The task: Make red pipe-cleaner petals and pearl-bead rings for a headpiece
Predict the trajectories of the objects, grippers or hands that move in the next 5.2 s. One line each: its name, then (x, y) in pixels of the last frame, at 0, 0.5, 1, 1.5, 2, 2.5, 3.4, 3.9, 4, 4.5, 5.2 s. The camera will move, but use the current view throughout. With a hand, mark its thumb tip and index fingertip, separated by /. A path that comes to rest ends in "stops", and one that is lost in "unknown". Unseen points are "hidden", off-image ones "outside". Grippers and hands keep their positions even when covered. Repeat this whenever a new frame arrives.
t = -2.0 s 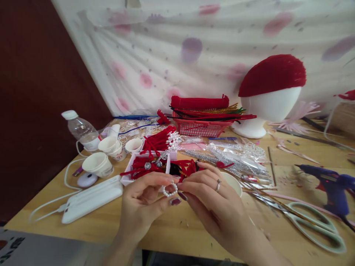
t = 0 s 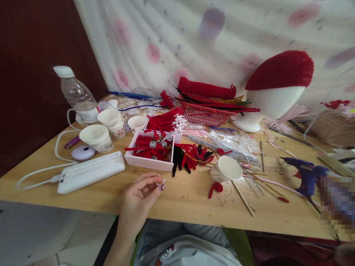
small white pearl-bead ring: (160, 182) (166, 185) (174, 189) (175, 192) (172, 188) (176, 188) (239, 201) (251, 206) (257, 211) (268, 221) (272, 232)
scissors with pale green handles: hidden (185, 215) (188, 207) (189, 210) (189, 203) (203, 192) (230, 194) stops
left hand: (162, 185)/(161, 181) (162, 189)/(168, 190) (169, 196)/(175, 195) (169, 197)/(176, 198) (165, 193)/(173, 194) (173, 193)/(173, 180) (247, 203)/(236, 194) (258, 206)/(248, 205) (266, 215)/(254, 210) (281, 229)/(265, 213) (279, 233)/(276, 227)

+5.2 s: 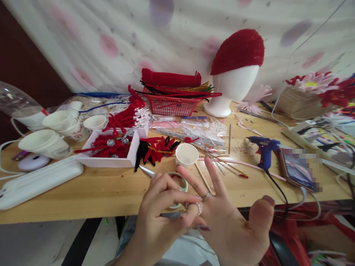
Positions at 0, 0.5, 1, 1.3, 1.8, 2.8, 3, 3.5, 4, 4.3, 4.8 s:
small white pearl-bead ring: (195, 208) (193, 206) (190, 205) (188, 205) (188, 206) (184, 196) (182, 199) (182, 201) (151, 185) (158, 188) (168, 187)
left hand: (201, 207)/(200, 202) (200, 213)/(200, 194) (192, 207)/(195, 200) (194, 206)/(196, 202) (196, 211)/(192, 204) (187, 196)/(192, 190) (182, 201)/(192, 193) (180, 199)/(194, 200) (152, 201)/(151, 179) (159, 203)/(157, 184) (151, 177)/(163, 191)
right hand: (273, 192)/(204, 157) (237, 167)/(191, 156) (224, 161)/(183, 158) (222, 159)/(181, 156) (222, 158)/(180, 156) (231, 163)/(186, 152) (243, 167)/(191, 152) (247, 172)/(188, 154) (185, 183)/(178, 182) (169, 181)/(161, 191) (174, 182)/(169, 193)

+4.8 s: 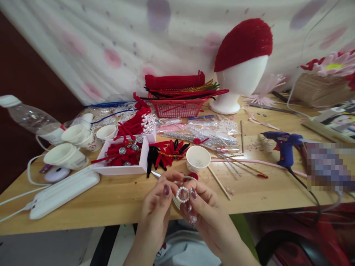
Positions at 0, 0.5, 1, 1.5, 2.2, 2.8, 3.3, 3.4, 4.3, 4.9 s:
small white pearl-bead ring: (183, 194) (183, 194) (180, 197) (178, 199) (176, 208) (181, 202) stops
left hand: (165, 185)/(178, 198) (175, 188)/(182, 199) (173, 192)/(179, 204) (170, 186)/(178, 202) (172, 185)/(175, 206) (178, 183)/(177, 202) (175, 186)/(177, 206) stops
right hand: (189, 190)/(185, 201) (190, 191)/(187, 202) (186, 193)/(183, 203) (184, 194)/(182, 204) (182, 199)/(182, 210) (188, 195)/(185, 206) (188, 197)/(185, 203) (188, 197)/(186, 206) (187, 199)/(184, 205) (186, 199)/(184, 206)

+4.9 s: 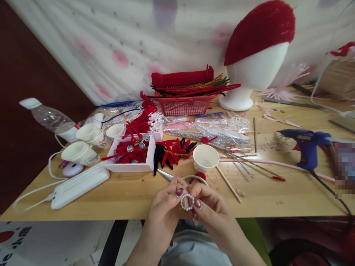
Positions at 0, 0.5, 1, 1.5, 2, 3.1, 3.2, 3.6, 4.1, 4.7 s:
small white pearl-bead ring: (187, 202) (189, 194) (194, 168) (197, 150) (194, 133) stops
left hand: (182, 187)/(186, 206) (184, 174)/(185, 197) (193, 156)/(191, 173) (194, 133)/(194, 151) (194, 121)/(192, 136) (191, 118)/(194, 136) (191, 119)/(193, 136) (190, 119)/(191, 134) (191, 122)/(193, 134) (191, 121)/(192, 137)
right hand: (193, 200)/(190, 206) (193, 187)/(190, 197) (200, 164)/(197, 174) (201, 140)/(200, 154) (200, 130)/(197, 141) unknown

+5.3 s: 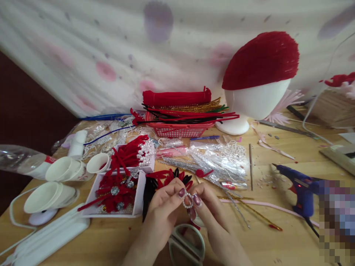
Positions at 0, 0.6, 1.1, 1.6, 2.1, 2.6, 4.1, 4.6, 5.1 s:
small white pearl-bead ring: (188, 200) (190, 200) (193, 196) (199, 218) (201, 212) (201, 209) (202, 209) (200, 208) (200, 206)
left hand: (186, 189)/(186, 205) (193, 189)/(187, 204) (189, 184)/(190, 203) (197, 200)/(197, 223) (195, 196)/(197, 216) (200, 196)/(198, 210) (202, 197)/(198, 215) (194, 203)/(201, 202) (197, 203)/(199, 201)
right hand: (193, 195)/(189, 207) (195, 193)/(191, 204) (202, 192)/(195, 206) (207, 208)/(200, 218) (209, 206)/(201, 212) (210, 200)/(202, 211) (205, 201)/(206, 212) (206, 204)/(204, 212) (205, 202)/(201, 211)

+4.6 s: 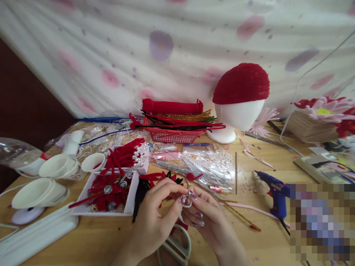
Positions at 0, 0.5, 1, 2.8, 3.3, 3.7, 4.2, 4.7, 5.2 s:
small white pearl-bead ring: (187, 201) (187, 200) (190, 188) (244, 168) (207, 240) (197, 239) stops
scissors with pale green handles: (170, 246) (170, 246) (170, 246) (170, 246) (166, 242) (169, 247) outside (244, 191) (238, 186)
left hand: (182, 197)/(188, 197) (184, 196)/(187, 195) (186, 186)/(186, 191) (178, 211)/(184, 209) (160, 265)/(169, 223) outside/(174, 230) outside/(221, 260) (150, 225)/(168, 226) (162, 218)/(165, 229)
right hand: (191, 196)/(190, 205) (191, 195)/(187, 204) (194, 186)/(193, 192) (242, 166)/(236, 170) (209, 236)/(206, 250) (201, 235)/(198, 245) outside (243, 196)/(244, 189) (241, 191)/(244, 187)

